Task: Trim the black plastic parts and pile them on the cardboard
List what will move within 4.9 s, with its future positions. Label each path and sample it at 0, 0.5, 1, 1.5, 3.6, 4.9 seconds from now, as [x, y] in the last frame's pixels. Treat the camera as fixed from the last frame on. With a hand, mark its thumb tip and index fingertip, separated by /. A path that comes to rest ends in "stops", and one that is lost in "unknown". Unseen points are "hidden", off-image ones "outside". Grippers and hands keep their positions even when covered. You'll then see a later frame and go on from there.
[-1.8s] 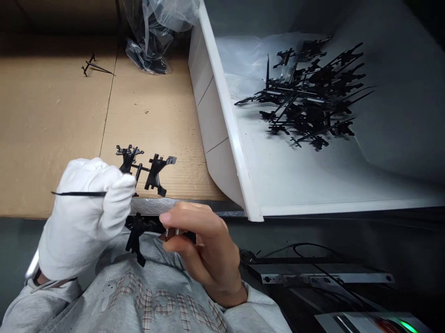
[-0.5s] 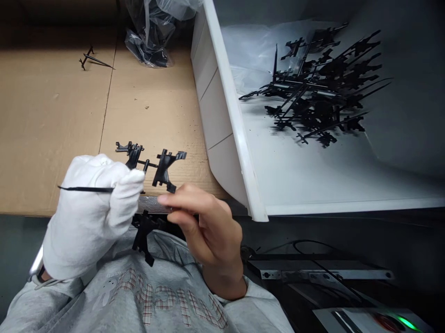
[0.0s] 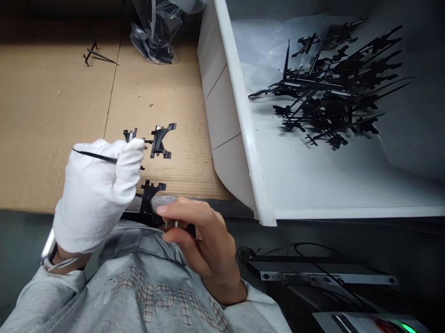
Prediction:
black plastic runner with spike: [115, 161] [120, 165] [122, 161] [120, 161] [138, 209] [141, 180]
utility knife: [171, 224] [169, 219] [175, 228] [196, 207] [176, 204] [197, 209]
left hand: [132, 143]/[118, 179] [135, 142]/[124, 182] [137, 141]/[126, 180] [136, 137]/[117, 181] [140, 179]/[157, 201] [135, 150]/[153, 187]
right hand: [158, 237]/[149, 215] [163, 226]/[151, 215] [163, 245]/[154, 225] [185, 210]/[172, 195] [151, 175]/[160, 177] [173, 177]/[182, 183]

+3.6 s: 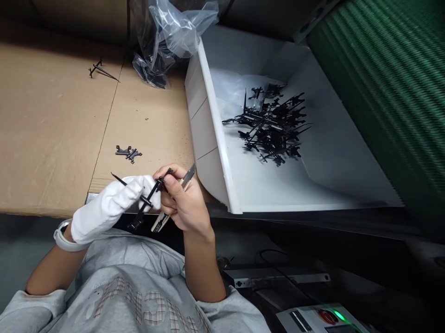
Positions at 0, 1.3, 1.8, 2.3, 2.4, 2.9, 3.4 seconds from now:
black plastic runner with spike: [146, 199] [147, 176] [107, 91] [108, 82] stops
utility knife: [174, 197] [188, 205] [178, 180] [178, 180] [178, 179] [171, 177] [169, 176]
black plastic clip part: hidden [184, 183] [169, 177] [168, 176] [169, 176] [160, 173] [167, 177]
left hand: [153, 172]/[155, 197] [145, 151]/[153, 185] [117, 86]/[105, 96] [92, 92]/[73, 97] [133, 139]/[130, 127] [109, 150]/[101, 117] [137, 176]/[141, 172]
right hand: [159, 171]/[159, 177] [169, 178]/[174, 184] [167, 179]/[172, 185] [168, 180]/[175, 186] [168, 179]/[173, 184] [161, 176]/[162, 181] [157, 176]/[152, 171]

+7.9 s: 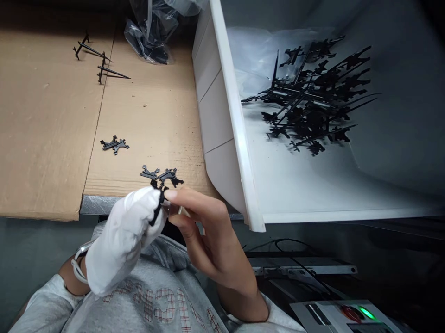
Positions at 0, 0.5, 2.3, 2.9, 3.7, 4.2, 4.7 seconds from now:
utility knife: [174, 210] [177, 209] hidden hidden hidden [190, 200] [177, 208]
black plastic clip part: hidden [161, 202] [172, 229] [181, 223] [173, 219] [167, 216] [156, 208]
right hand: [166, 220]/[157, 193] [168, 218]/[158, 187] [143, 251]/[163, 223] unknown

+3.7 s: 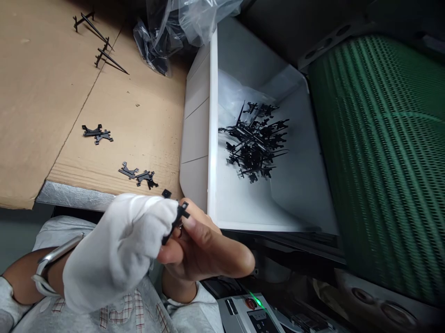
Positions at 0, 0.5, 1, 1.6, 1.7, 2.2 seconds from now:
utility knife: hidden [175, 196] [160, 202] [151, 177] [152, 177] [161, 209]
black plastic clip part: [167, 207] [164, 203] [150, 197] [83, 152] [81, 153] [69, 153]
black plastic clip part: [144, 177] [144, 177] [144, 177] [144, 173] [145, 172] [148, 185]

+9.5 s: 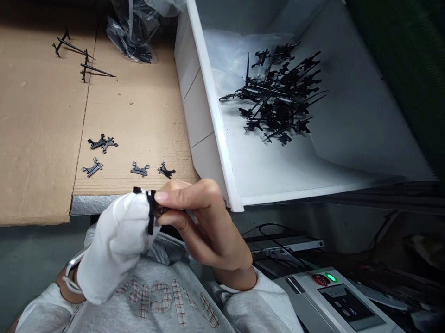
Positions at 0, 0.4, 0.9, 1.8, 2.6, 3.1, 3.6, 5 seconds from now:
utility knife: [163, 210] [166, 220] [174, 202] [174, 211] [174, 198] [171, 202] [160, 208] [160, 217]
black plastic clip part: [149, 209] [152, 214] [148, 206] [92, 168] [89, 169] stops
black plastic clip part: [140, 169] [140, 169] [140, 169] [140, 169] [132, 173] [135, 172] [152, 198] [148, 209]
left hand: [151, 203]/[158, 220] [142, 203]/[156, 224] [145, 196]/[148, 222] [80, 158]/[82, 169] [132, 171]/[129, 174] [137, 172]/[133, 183] [148, 196]/[160, 221] [142, 200]/[142, 230]
right hand: [155, 214]/[144, 208] [159, 228]/[147, 217] [129, 210]/[150, 183] [172, 187]/[178, 183] [168, 201]/[157, 185] [162, 205]/[152, 192] [156, 216]/[155, 179] [155, 222]/[141, 201]

